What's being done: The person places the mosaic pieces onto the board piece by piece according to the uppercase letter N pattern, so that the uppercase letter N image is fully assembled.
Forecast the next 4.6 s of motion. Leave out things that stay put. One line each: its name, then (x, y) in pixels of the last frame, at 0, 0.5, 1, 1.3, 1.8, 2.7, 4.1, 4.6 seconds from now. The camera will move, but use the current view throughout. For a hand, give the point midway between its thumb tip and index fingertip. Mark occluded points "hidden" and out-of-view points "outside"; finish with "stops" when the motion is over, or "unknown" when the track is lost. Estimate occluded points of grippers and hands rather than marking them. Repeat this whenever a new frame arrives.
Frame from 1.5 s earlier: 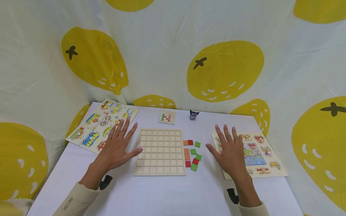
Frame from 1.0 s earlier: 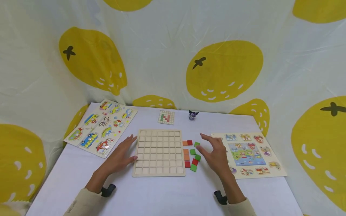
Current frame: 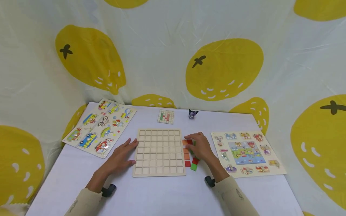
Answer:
orange square tile: (185, 142) (185, 142) (185, 141) (183, 142) (174, 142) (166, 143) stops
right hand: (188, 142) (188, 142) (188, 141) (187, 141) (179, 142) (171, 143) (189, 151) (189, 151)

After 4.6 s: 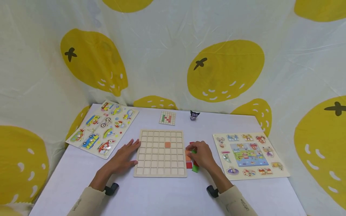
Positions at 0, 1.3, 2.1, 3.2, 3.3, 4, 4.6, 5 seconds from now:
orange square tile: (188, 152) (180, 151) (168, 151) stops
orange square tile: (188, 158) (188, 158) (188, 158) (188, 158) (188, 158) (189, 159) (185, 157) (176, 157)
right hand: (190, 152) (183, 150) (172, 150) (188, 151) (190, 153) (191, 159) (188, 156) (180, 156)

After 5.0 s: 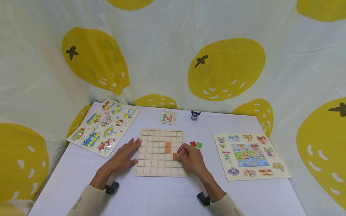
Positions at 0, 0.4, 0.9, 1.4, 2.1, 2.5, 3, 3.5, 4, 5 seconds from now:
orange square tile: (176, 157) (170, 156) stops
red square tile: (190, 165) (190, 165) (190, 165) (190, 165) (190, 165) (189, 165) (189, 165) (180, 164) (170, 163) (168, 163)
right hand: (180, 156) (174, 156) (172, 156) (178, 154) (193, 164) (191, 166) (192, 166) (185, 164) (175, 163) (177, 157)

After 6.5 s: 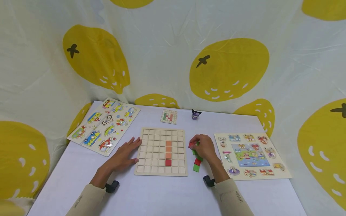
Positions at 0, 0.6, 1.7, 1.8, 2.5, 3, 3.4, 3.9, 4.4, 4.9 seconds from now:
red square tile: (192, 145) (185, 147) (163, 155) stops
red square tile: (198, 162) (198, 162) (198, 162) (198, 162) (198, 162) (198, 162) (198, 162) (195, 161) (192, 159) (187, 157)
right hand: (194, 145) (188, 146) (167, 155) (166, 154) (171, 154) (191, 157) (201, 162) (198, 162) (195, 160) (192, 156)

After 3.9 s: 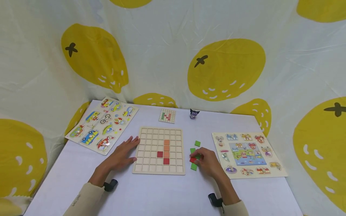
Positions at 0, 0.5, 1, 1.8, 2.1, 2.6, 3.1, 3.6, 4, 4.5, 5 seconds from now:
red square tile: (193, 160) (190, 158) (185, 155) (167, 150) (161, 149) (156, 148) stops
right hand: (196, 161) (193, 159) (190, 155) (172, 150) (166, 149) (160, 148) (159, 147) (161, 147) (176, 148) (193, 150) (196, 152)

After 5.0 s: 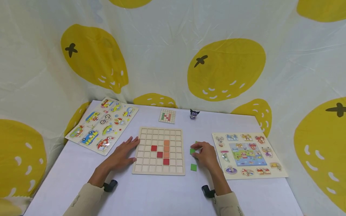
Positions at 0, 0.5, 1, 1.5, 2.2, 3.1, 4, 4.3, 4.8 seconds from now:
green square tile: (192, 151) (189, 151) (178, 148) (165, 144) (151, 142) stops
right hand: (196, 152) (192, 151) (182, 147) (170, 144) (155, 142) (153, 142) (178, 141) (191, 142) (203, 144)

